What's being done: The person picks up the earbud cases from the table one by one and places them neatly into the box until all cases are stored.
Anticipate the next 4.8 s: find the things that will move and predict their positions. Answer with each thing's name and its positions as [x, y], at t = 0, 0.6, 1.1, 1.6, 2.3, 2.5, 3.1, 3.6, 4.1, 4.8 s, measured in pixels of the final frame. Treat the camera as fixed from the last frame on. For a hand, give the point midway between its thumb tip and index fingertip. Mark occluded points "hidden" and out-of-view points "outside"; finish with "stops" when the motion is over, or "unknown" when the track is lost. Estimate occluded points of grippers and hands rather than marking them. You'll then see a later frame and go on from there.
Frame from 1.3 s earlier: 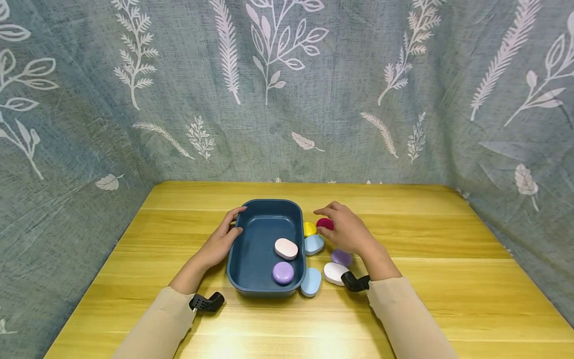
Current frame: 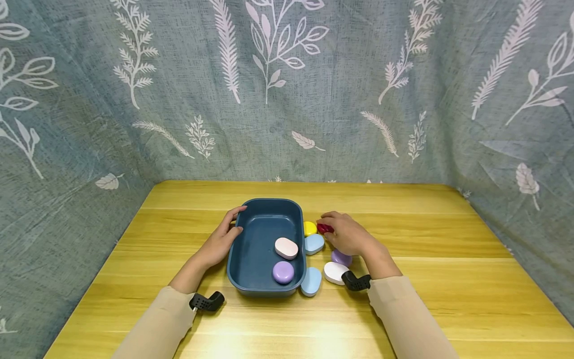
round magenta earbud case: [326, 227] [328, 229] [330, 231] [330, 231] [329, 229] [328, 228] [324, 224] [318, 222] [313, 224] [305, 228]
right hand: [325, 227] [328, 230] [331, 233] [331, 233] [328, 229] [327, 228] [323, 226] [319, 223] [313, 225] [306, 229]

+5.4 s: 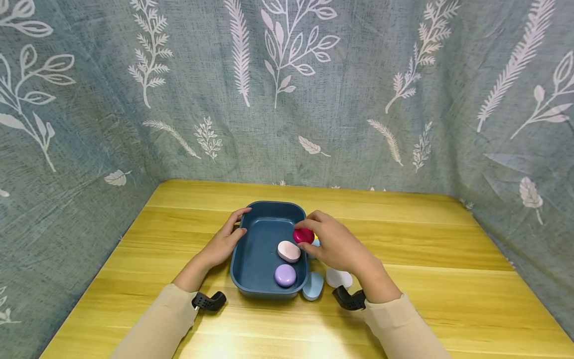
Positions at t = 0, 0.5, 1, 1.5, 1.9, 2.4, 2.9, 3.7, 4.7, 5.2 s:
round magenta earbud case: [303, 236] [297, 241] [289, 246] [284, 250] [280, 254] [277, 259] [273, 264] [272, 271] [269, 273] [263, 274]
right hand: [303, 236] [297, 242] [290, 247] [285, 251] [282, 254] [279, 260] [276, 265] [275, 272] stops

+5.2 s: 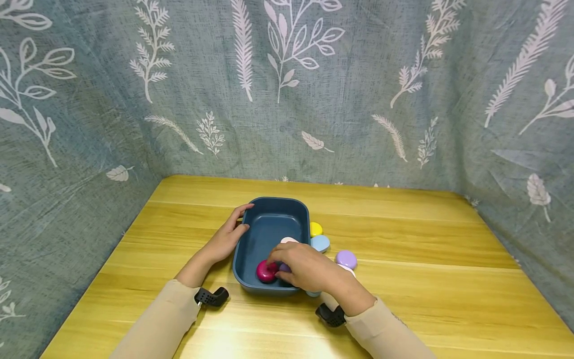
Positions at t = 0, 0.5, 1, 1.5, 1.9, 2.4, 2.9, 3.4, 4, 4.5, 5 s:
right hand: [280, 270] [280, 267] [281, 266] [283, 259] [285, 254] [291, 247] [298, 241] [304, 236] [309, 232] [311, 231] [316, 230]

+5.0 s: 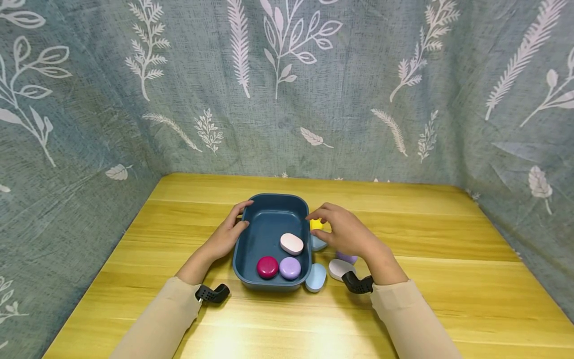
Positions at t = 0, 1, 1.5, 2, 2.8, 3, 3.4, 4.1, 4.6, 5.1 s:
right hand: [315, 226] [320, 229] [320, 233] [320, 238] [321, 240] [320, 241] [320, 243] [320, 242] [321, 240] [323, 238]

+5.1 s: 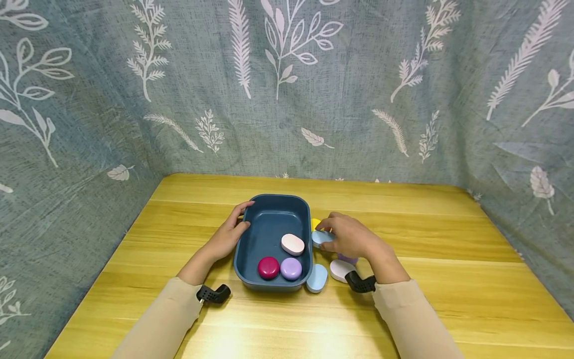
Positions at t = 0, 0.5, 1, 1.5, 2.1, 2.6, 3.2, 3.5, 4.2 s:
light blue oval earbud case: [323, 238] [323, 235] [323, 233] [324, 230] [324, 228] [322, 228] [317, 228] [315, 227] [309, 230]
right hand: [324, 238] [324, 235] [325, 233] [325, 230] [324, 228] [323, 227] [319, 227] [317, 228] [310, 230]

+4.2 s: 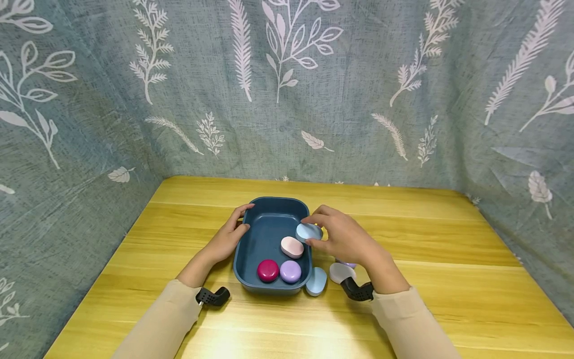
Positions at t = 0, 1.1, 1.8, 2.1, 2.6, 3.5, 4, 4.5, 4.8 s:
light blue oval earbud case: [309, 232] [298, 238] [292, 242] [290, 245] [288, 249] [285, 255] [282, 256] stops
right hand: [310, 232] [301, 239] [295, 244] [293, 246] [291, 249] [288, 255] stops

